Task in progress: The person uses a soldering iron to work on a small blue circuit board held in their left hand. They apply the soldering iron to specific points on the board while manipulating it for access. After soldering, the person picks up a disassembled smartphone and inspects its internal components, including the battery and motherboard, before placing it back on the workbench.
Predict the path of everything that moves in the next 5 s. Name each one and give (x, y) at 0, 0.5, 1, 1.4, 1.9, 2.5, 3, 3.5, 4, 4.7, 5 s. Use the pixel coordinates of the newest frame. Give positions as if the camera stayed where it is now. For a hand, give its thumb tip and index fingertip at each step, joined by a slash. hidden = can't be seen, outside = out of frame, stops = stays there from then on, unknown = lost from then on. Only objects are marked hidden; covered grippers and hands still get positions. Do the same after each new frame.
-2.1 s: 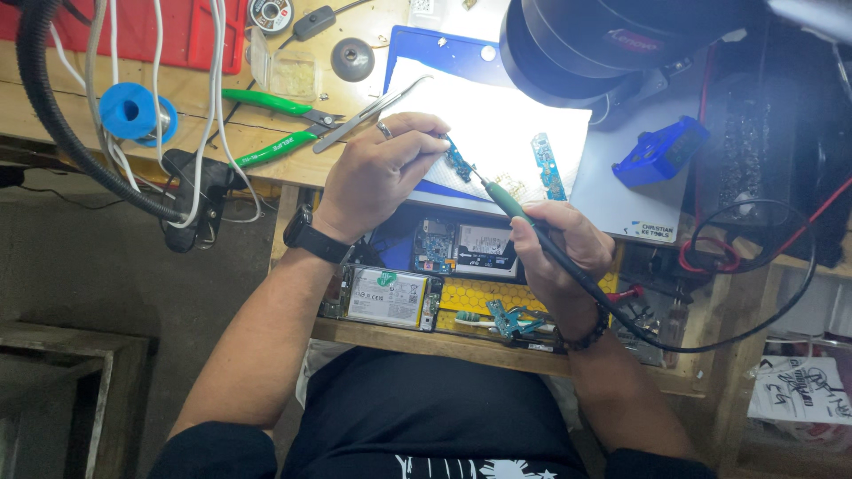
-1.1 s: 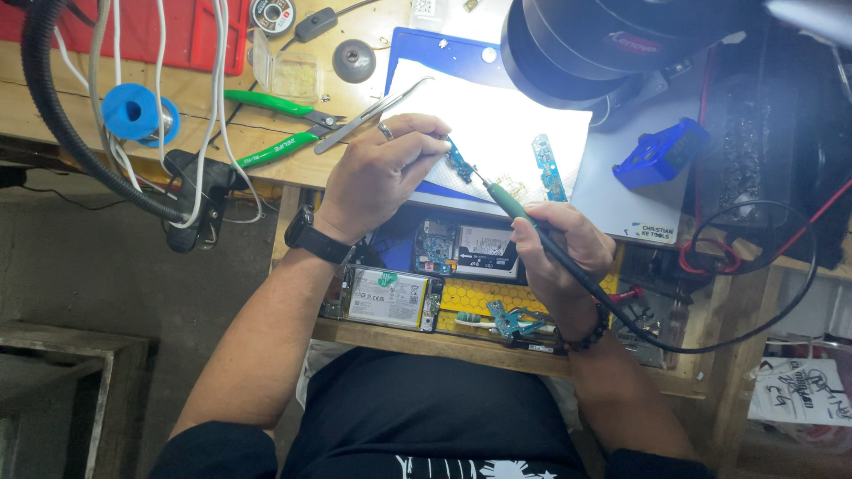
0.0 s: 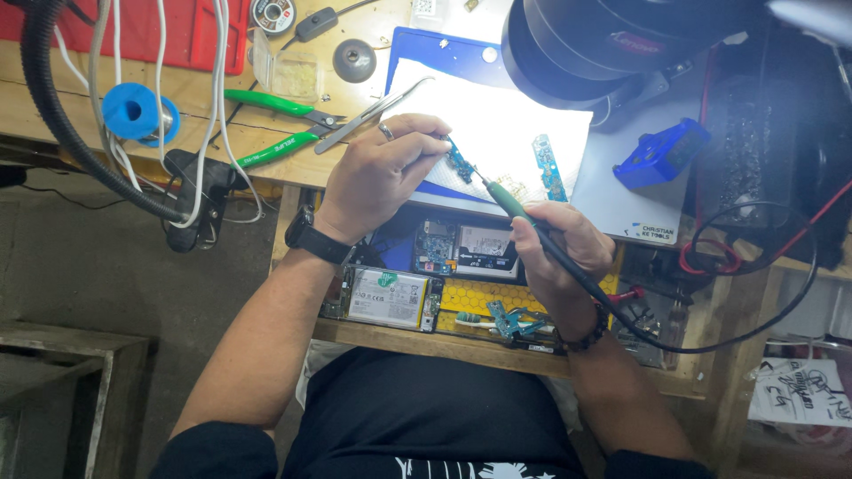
right hand: (520, 218)/(530, 209) (518, 218)/(530, 209) (519, 218)/(530, 209) (520, 217)/(530, 210) (521, 218)/(530, 209) (522, 218)/(531, 210) (521, 218)/(534, 208) (512, 223)/(524, 209) (504, 225)/(517, 213) (500, 228)/(512, 218) (501, 230)/(510, 219)

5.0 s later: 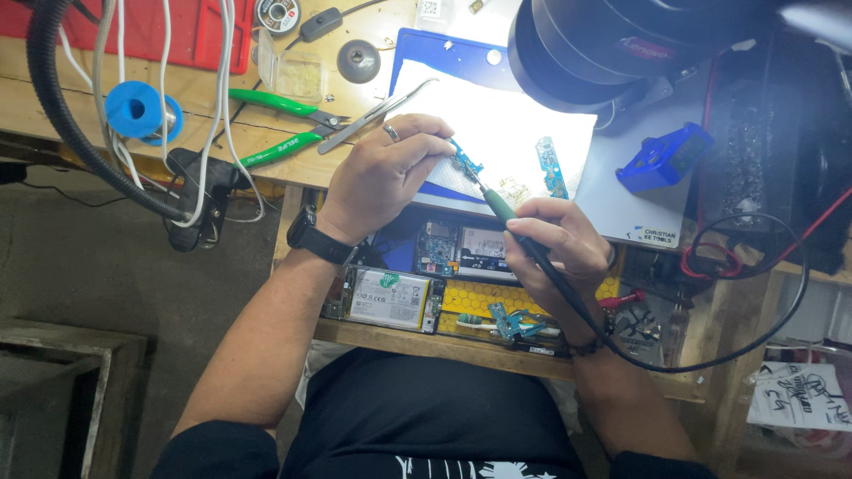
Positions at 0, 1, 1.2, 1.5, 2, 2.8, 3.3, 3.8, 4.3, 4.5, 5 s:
green and black soldering iron: (532, 247) (533, 248) (534, 248) (534, 249) (550, 239) stops
right hand: (505, 230)/(514, 220) (508, 232)/(517, 222) (509, 233)/(517, 223) (508, 233)/(518, 223) (525, 221)/(540, 210) stops

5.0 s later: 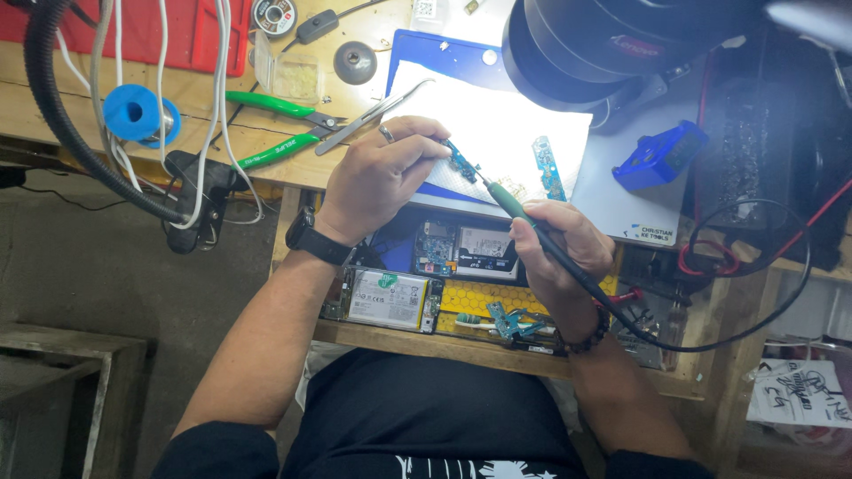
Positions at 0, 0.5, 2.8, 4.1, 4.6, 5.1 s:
small blue circuit board: (459, 162) (460, 162) (460, 163) (460, 163) (460, 163) (494, 158)
green and black soldering iron: (543, 238) (545, 238) (547, 238) (546, 238) (547, 239) (580, 242)
left hand: (440, 159)/(443, 155) (441, 161)/(444, 154) (439, 160)/(443, 155) (440, 160)/(444, 153) (439, 165)/(442, 156) (467, 161)/(474, 151)
right hand: (520, 220)/(532, 208) (523, 217)/(533, 206) (528, 217)/(536, 207) (527, 218)/(536, 209) (528, 217)/(538, 207) (547, 219)/(558, 206)

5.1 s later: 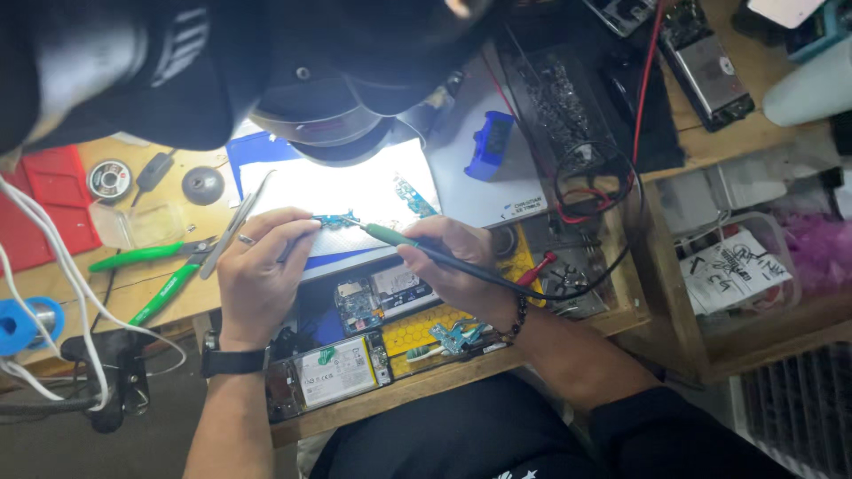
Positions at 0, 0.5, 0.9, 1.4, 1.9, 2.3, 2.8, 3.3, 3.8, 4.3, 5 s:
small blue circuit board: (334, 221) (322, 216) (312, 219) stops
green and black soldering iron: (439, 255) (427, 261) (407, 262) (399, 265) (397, 268) stops
left hand: (312, 234)/(312, 224) (311, 233)/(308, 224) (301, 243)/(296, 235) (306, 243)/(301, 235) stops
right hand: (402, 250)/(406, 235) (388, 252)/(391, 234) (380, 259)/(384, 240) (372, 261)/(371, 246) (371, 263)/(367, 249) stops

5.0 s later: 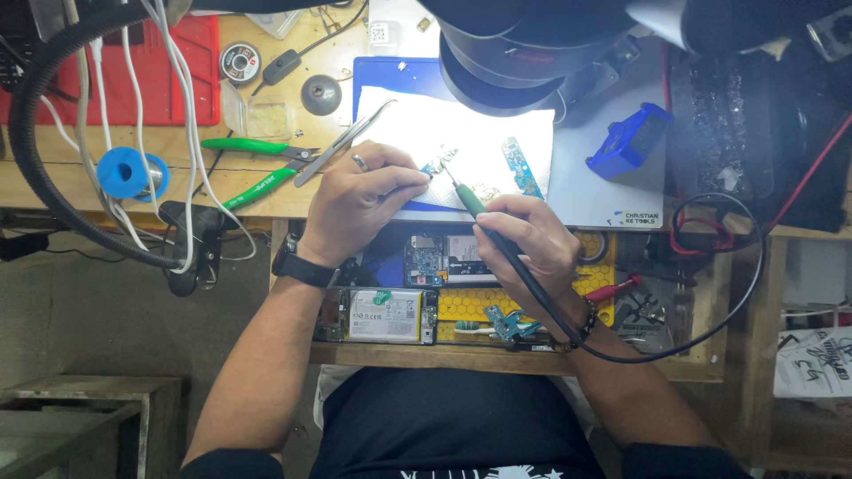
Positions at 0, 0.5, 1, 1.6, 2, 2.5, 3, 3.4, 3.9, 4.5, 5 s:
small blue circuit board: (438, 162) (437, 162) (438, 162) (438, 162) (436, 162) (437, 162) (439, 162) (438, 162) (434, 156) (421, 148) (420, 146)
green and black soldering iron: (502, 243) (503, 243) (503, 244) (502, 245) (501, 244) (500, 246) (500, 245) (501, 245) (534, 235) stops
left hand: (422, 189)/(423, 181) (422, 189)/(423, 181) (421, 189)/(422, 181) (422, 189)/(423, 180) (420, 190)/(423, 180) (420, 190)/(423, 180) (420, 190)/(423, 181) (420, 190)/(423, 181) (416, 176)/(414, 169) (398, 151)/(401, 143) (400, 165)/(400, 140)
right hand: (473, 230)/(479, 214) (473, 230)/(479, 213) (473, 230)/(479, 213) (474, 230)/(478, 213) (473, 230)/(477, 214) (472, 231)/(478, 215) (471, 231)/(477, 215) (471, 231)/(477, 215) (508, 213)/(523, 202) stops

